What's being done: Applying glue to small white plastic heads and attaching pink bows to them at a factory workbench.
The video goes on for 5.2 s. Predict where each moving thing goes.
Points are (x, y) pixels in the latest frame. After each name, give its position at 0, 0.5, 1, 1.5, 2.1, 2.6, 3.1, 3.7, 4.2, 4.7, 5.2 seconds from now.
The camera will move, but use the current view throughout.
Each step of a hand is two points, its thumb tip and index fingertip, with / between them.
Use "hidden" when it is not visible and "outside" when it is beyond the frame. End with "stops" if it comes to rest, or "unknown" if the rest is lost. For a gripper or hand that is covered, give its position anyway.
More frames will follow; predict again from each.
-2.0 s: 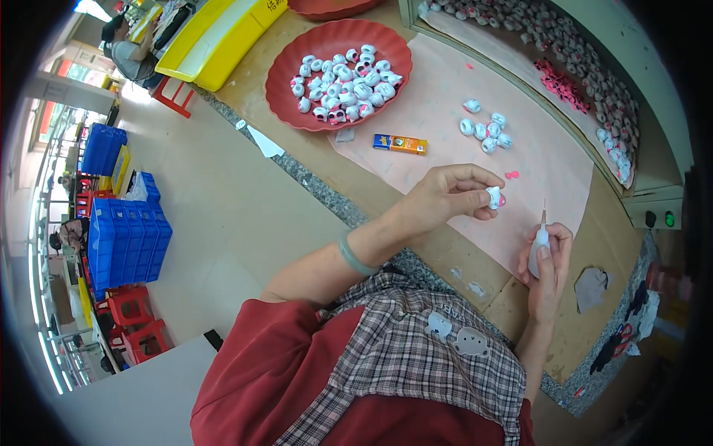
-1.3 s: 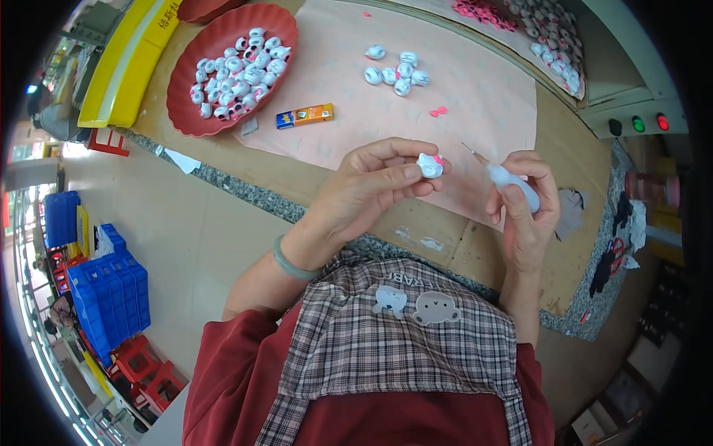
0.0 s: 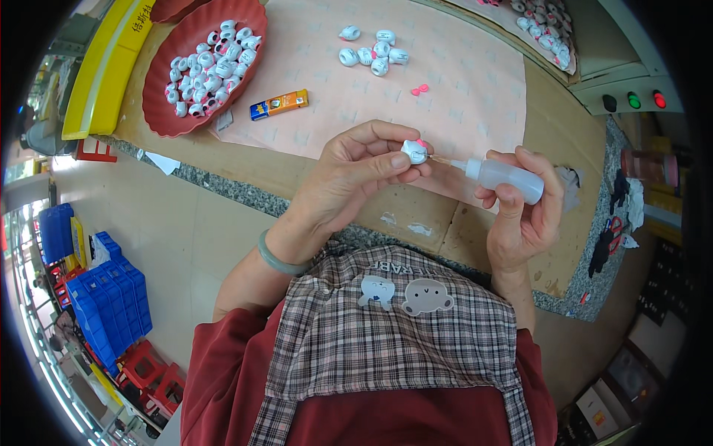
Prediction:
translucent glue bottle: (504, 178) (504, 179) (503, 179) (497, 179) (503, 182) (504, 182) (501, 183) (497, 183) (497, 180) (507, 146) (460, 102)
white plastic cat head: (414, 151) (412, 148) (411, 146) (414, 150) (413, 152) (411, 153) (409, 150) (407, 146) (412, 152) (397, 146) (385, 144)

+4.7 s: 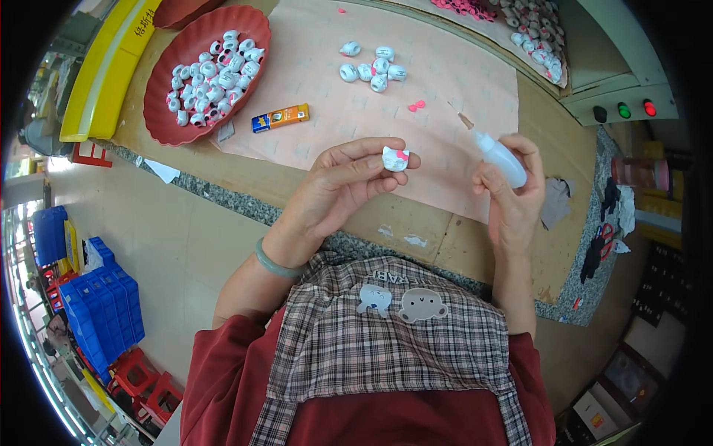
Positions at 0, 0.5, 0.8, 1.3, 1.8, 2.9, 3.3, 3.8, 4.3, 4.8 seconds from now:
translucent glue bottle: (500, 159) (455, 117) (429, 105) (470, 135) (459, 166) (449, 180) (449, 180) (442, 175) (438, 169) (452, 164)
tiny pink and black accessory: (417, 106) (417, 106) (423, 114) (434, 130) (409, 175) (407, 178) hidden hidden hidden (405, 178)
left hand: (380, 161)/(402, 142) (367, 158)/(387, 139) unknown
right hand: (492, 161)/(501, 139) (434, 118)/(440, 104) (422, 107)/(425, 94) (441, 131)/(437, 127) (423, 175)/(423, 168) (413, 178)/(425, 169) (412, 176)/(426, 163) (408, 171)/(417, 160) (406, 165)/(414, 154) (420, 172)/(422, 166)

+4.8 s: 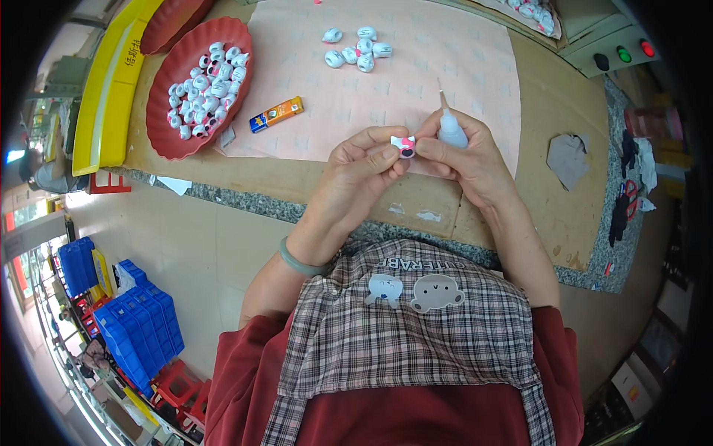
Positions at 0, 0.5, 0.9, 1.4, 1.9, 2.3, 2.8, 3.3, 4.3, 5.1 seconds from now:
translucent glue bottle: (452, 132) (460, 133) (467, 130) (465, 133) (457, 130) (453, 135) (444, 147) (440, 149) (453, 144) (511, 112)
white plastic cat head: (403, 146) (409, 148) (406, 146) (380, 133) hidden hidden hidden hidden hidden hidden
bunch of pink and black accessories: hidden hidden hidden hidden hidden hidden hidden hidden outside (447, 105)
left hand: (394, 148)/(404, 131) (391, 140)/(417, 137) (390, 139)/(411, 123) (375, 137)/(387, 112) (206, 88)/(192, 63) (371, 17)/outside outside outside outside (435, 112)/(441, 98)
right hand: (420, 145)/(423, 139) (437, 137)/(428, 134) (445, 131)/(435, 130) (441, 133)/(437, 131) (435, 135)/(432, 132) (427, 141)/(423, 137) (416, 156)/(413, 149) (413, 159)/(410, 152) (423, 153)/(421, 148) (490, 99)/(487, 97)

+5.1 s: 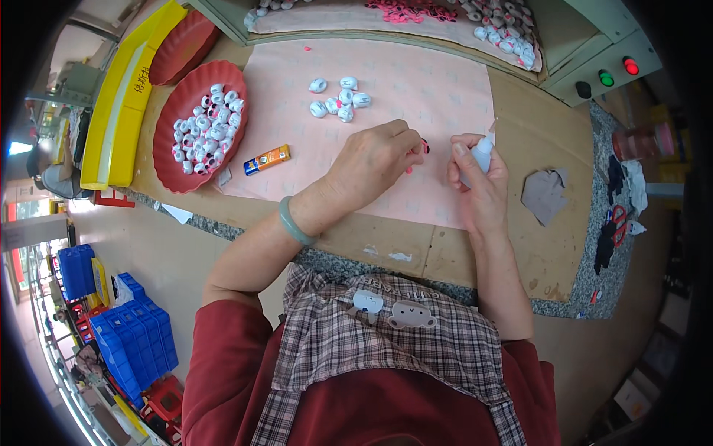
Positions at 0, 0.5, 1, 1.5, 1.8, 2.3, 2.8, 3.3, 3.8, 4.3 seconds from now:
translucent glue bottle: (480, 156) (474, 156) (467, 160) (465, 160) (481, 168) (478, 168) (479, 180) (469, 189) (467, 188) (463, 188)
white plastic cat head: (361, 99) (361, 99) (371, 97) (389, 153) (387, 170) (388, 166) (389, 168) (388, 171) (386, 171) (381, 168)
left hand: (410, 159)/(414, 146) (360, 102)/(368, 94) (365, 101)/(375, 86) (371, 147)/(384, 129) (370, 171)/(386, 144) (373, 172)/(387, 144) (376, 172)/(389, 152) (381, 178)/(389, 156) (381, 180)/(387, 158) (378, 176)/(378, 154)
right hand: (459, 146)/(457, 143) (453, 147)/(451, 144) (445, 154)/(444, 151) (460, 157)/(456, 141) (468, 167)/(473, 141) (473, 170)/(491, 137) (479, 185)/(496, 143) (474, 197)/(490, 155) (465, 193)/(482, 158) (466, 190)/(478, 156)

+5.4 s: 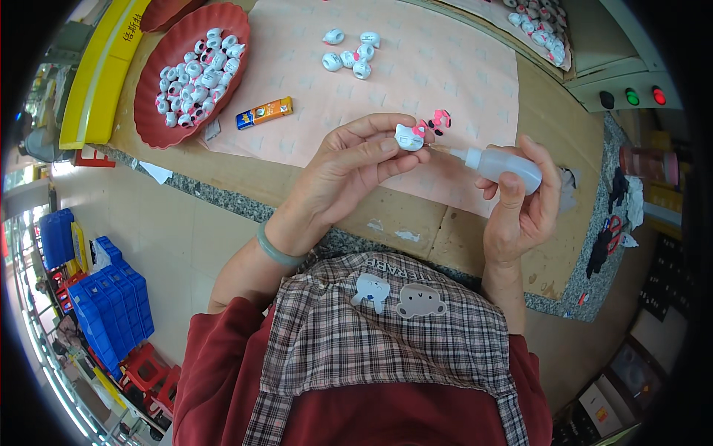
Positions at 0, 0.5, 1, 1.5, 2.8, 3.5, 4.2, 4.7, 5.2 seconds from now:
translucent glue bottle: (505, 168) (500, 169) (495, 165) (519, 141) (485, 145) (457, 168) (451, 172) (445, 172) (438, 160)
white plastic cat head: (409, 137) (402, 132) (406, 137) (385, 130) (388, 148) (405, 162) (403, 161) (402, 157) (398, 151)
tiny pink and black accessory: hidden hidden hidden hidden (443, 135) (408, 171) (407, 170) hidden hidden
left hand: (392, 139)/(411, 119) (384, 135)/(405, 114) (386, 134)/(410, 118) (366, 131)/(390, 113) (373, 150)/(390, 128) (396, 167)/(409, 144) (399, 172)/(407, 150) (399, 165)/(403, 144) (396, 159)/(400, 140)
right hand: (512, 172)/(524, 135) (502, 174)/(518, 139) (502, 169)/(512, 134) (515, 142)/(523, 118) (449, 143)/(453, 136) (420, 176)/(424, 170) (412, 174)/(430, 162) (408, 166)/(427, 151) (405, 161)/(419, 143)

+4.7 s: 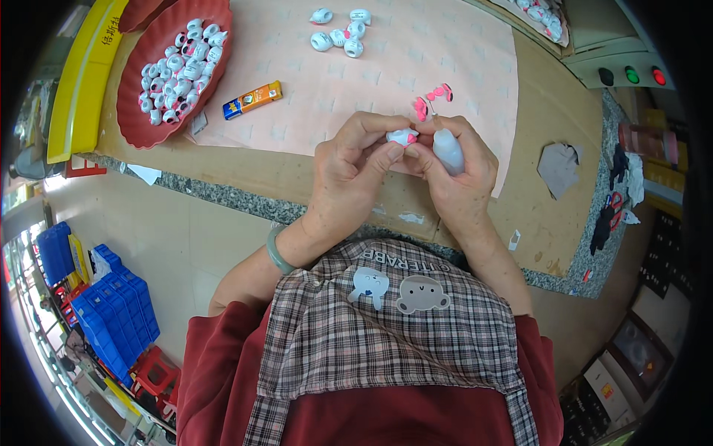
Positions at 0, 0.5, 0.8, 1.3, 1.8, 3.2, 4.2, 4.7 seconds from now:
translucent glue bottle: (448, 151) (440, 138) (444, 136) (456, 144) (462, 141) (463, 135) (475, 135) (510, 142)
white plastic cat head: (321, 41) (321, 41) (321, 41) (321, 41) (321, 41) (321, 41) (369, 101) (398, 122)
left hand: (400, 145)/(403, 123) (395, 139)/(399, 119) (395, 142)/(400, 121) (387, 143)/(408, 124) (389, 142)/(423, 129) (191, 82)/(183, 58) (342, 96)/(373, 79) (378, 123)/(398, 100)
right hand: (409, 146)/(429, 129) (405, 141)/(419, 122) (407, 140)/(420, 121) (415, 152)/(419, 134) (429, 145)/(421, 136) (433, 133)/(433, 119) (473, 131)/(469, 110) (511, 142)/(528, 99)

